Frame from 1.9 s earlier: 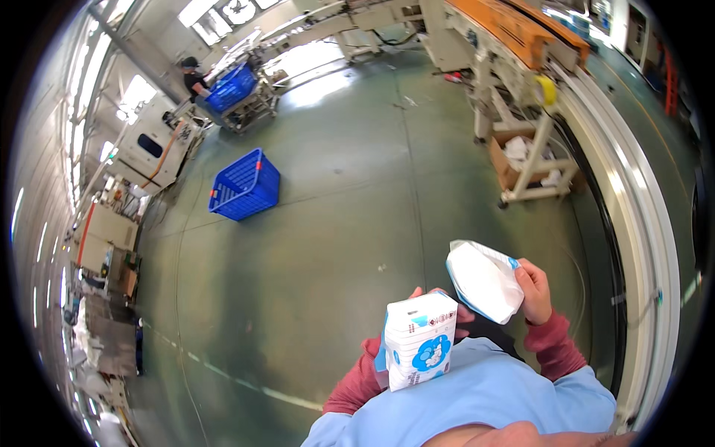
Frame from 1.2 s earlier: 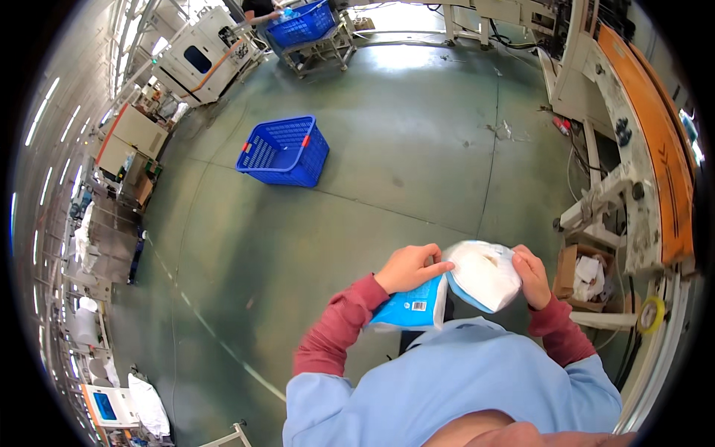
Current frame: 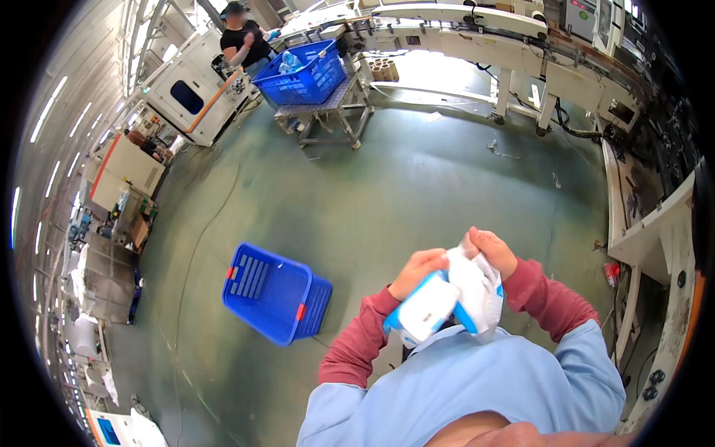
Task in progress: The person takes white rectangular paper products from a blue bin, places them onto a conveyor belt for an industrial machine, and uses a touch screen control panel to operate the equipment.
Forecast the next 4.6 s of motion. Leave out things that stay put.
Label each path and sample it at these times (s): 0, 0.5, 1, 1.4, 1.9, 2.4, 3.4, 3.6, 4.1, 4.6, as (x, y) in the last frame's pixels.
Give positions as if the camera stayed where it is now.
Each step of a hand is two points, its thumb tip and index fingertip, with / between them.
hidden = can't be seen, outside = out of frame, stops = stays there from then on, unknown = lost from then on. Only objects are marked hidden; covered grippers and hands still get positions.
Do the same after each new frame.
white tissue stack (blue-and-white pack): (476, 291) (421, 141) (392, 89) (366, 57) (356, 38) (393, 21) (375, 18) stops
white tissue stack (blue-and-white pack): (423, 308) (383, 152) (377, 88) (348, 66) (339, 43) (345, 43) (317, 68) (317, 64) (326, 57) (330, 51)
blue plastic wrapper: hidden hidden hidden hidden hidden (353, 41) (312, 61) (312, 61) hidden hidden
left hand: (445, 258)/(444, 272) (381, 120)/(386, 128) (375, 74)/(380, 79) (353, 52)/(359, 57) (342, 35)/(348, 36) (341, 40)/(346, 40) (299, 72)/(306, 72) (303, 74)/(309, 74) (325, 55)/(324, 58) (327, 50)/(329, 53)
right hand: (473, 228)/(468, 251) (420, 97)/(423, 104) (384, 79)/(381, 77) (363, 47)/(351, 41) (360, 28)/(354, 22) (396, 13)/(397, 17) (319, 59)/(313, 52) (320, 58)/(312, 57) (327, 56)/(326, 55) (331, 48)/(333, 49)

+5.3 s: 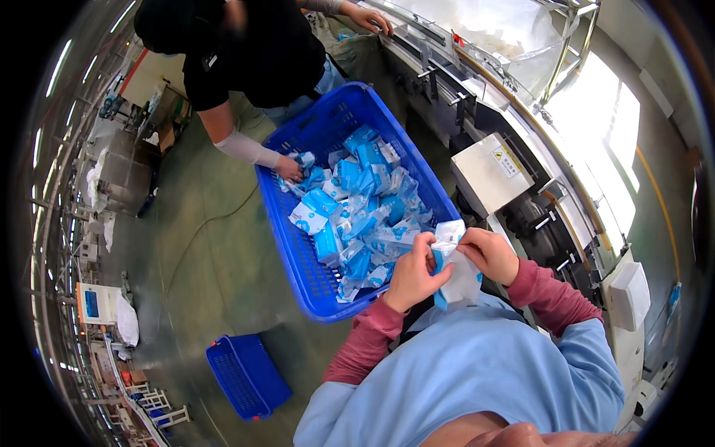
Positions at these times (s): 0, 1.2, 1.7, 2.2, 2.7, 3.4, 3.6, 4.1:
white tissue stack (blue-and-white pack): (455, 269) (429, 266) (493, 238) (504, 266) (527, 270) (523, 268) (523, 268) hidden
left hand: (451, 264)/(434, 249) (347, 241)/(365, 231) (376, 235)/(384, 222) (479, 257)/(489, 247) (510, 260)/(515, 251) (505, 258)/(512, 251) (504, 257)/(510, 251) unknown
right hand: (462, 249)/(464, 246) (451, 269)/(436, 231) (476, 252)/(470, 216) (538, 261)/(524, 247) (624, 305)/(636, 296) (620, 305)/(627, 298) (622, 304)/(626, 298) (633, 296)/(638, 291)

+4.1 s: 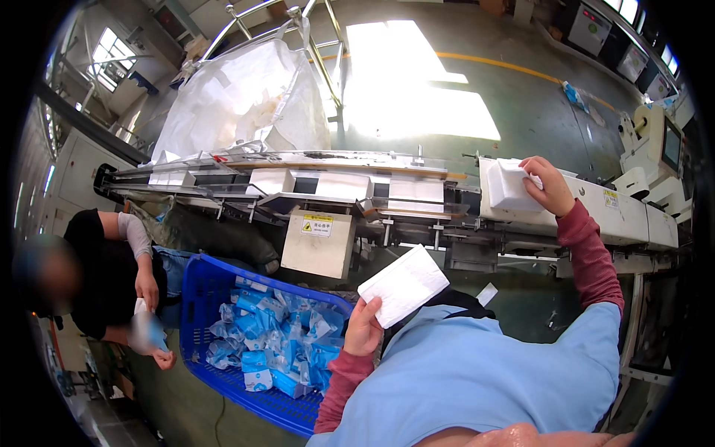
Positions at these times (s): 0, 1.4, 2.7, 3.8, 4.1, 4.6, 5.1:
white tissue stack (blue-and-white pack): hidden (411, 282) (347, 308) (325, 324) (336, 346) (335, 348) (311, 280)
loose white tissue sheets: (518, 169) (586, 129) (346, 295) (322, 310) hidden hidden hidden
right hand: (524, 180)/(523, 171) (592, 137)/(594, 123) (356, 330)/(334, 331) (336, 300)/(321, 293) (347, 329)/(330, 310) (350, 345)/(332, 321) (310, 261)/(306, 255)

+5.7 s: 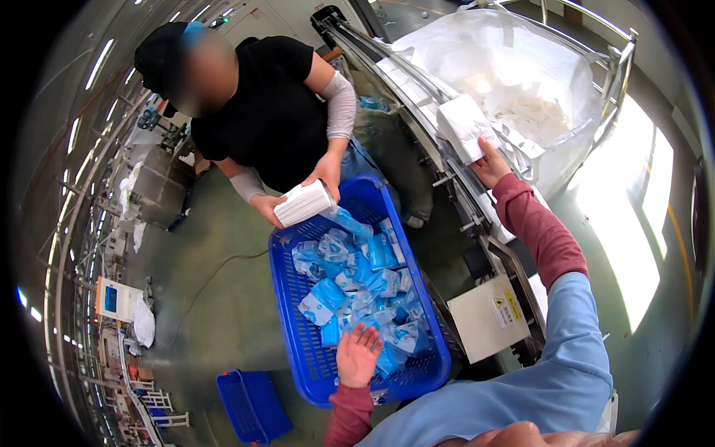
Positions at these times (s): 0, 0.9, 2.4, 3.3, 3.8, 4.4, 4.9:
white tissue stack (blue-and-white pack): (323, 302) (323, 302) (436, 380) outside outside outside hidden
left hand: (345, 334)/(362, 326) (324, 343)/(331, 337) (329, 381)/(345, 351) outside/(477, 445) outside unknown
right hand: (485, 138)/(479, 138) (507, 158)/(509, 142) (439, 379)/(435, 373) outside unknown

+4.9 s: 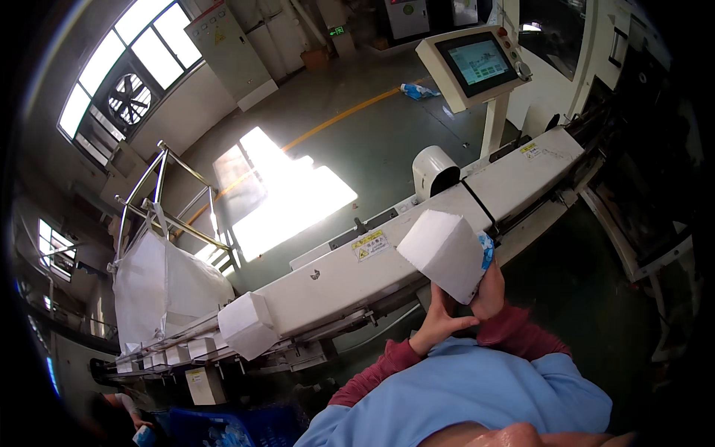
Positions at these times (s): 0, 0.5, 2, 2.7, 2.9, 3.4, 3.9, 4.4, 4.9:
white tissue stack (blue-and-white pack): (445, 254) (377, 240) (443, 290) (275, 414) (257, 427) (249, 425) (272, 398) (261, 399) (257, 402)
blue plastic wrapper: (485, 250) (430, 238) (452, 331) outside outside hidden hidden hidden hidden
loose white tissue sheets: hidden hidden hidden hidden hidden hidden (245, 338) (266, 328) (225, 319)
left hand: (474, 320)/(445, 267) (423, 271)/(401, 249) (442, 336)/(429, 300) outside outside (254, 431)/(254, 412) (247, 412)/(253, 391) (230, 404)/(241, 388) (229, 403)/(244, 390)
right hand: (488, 246)/(467, 239) (495, 112)/(501, 95) (482, 253)/(412, 243) (282, 391)/(272, 363) (256, 409)/(249, 384) (247, 408)/(243, 385) (260, 330)/(240, 322) (284, 341)/(265, 349) (241, 314)/(221, 309)

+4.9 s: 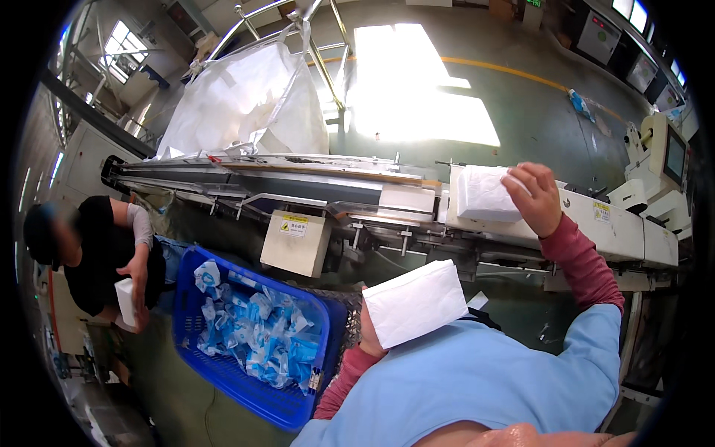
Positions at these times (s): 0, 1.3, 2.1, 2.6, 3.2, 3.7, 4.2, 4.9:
white tissue stack (blue-and-white pack): (414, 303) (422, 302) (387, 302) (375, 299) (370, 287) (347, 306) (323, 308) (340, 175)
loose white tissue sheets: (492, 187) (502, 143) (430, 250) (383, 274) (380, 274) hidden hidden hidden
left hand: (361, 289)/(405, 281) (370, 285)/(412, 279) (340, 298)/(373, 278) (348, 297)/(368, 274) (337, 287)/(368, 265) (286, 306)/(316, 292) (294, 313)/(309, 298) (250, 222)/(259, 213)
right hand: (513, 193)/(510, 175) (542, 139)/(533, 120) (435, 229)/(416, 231) (414, 278)/(387, 267) (403, 320)/(371, 287) (358, 306)/(334, 276) (328, 262)/(327, 266) (358, 177)/(358, 177)

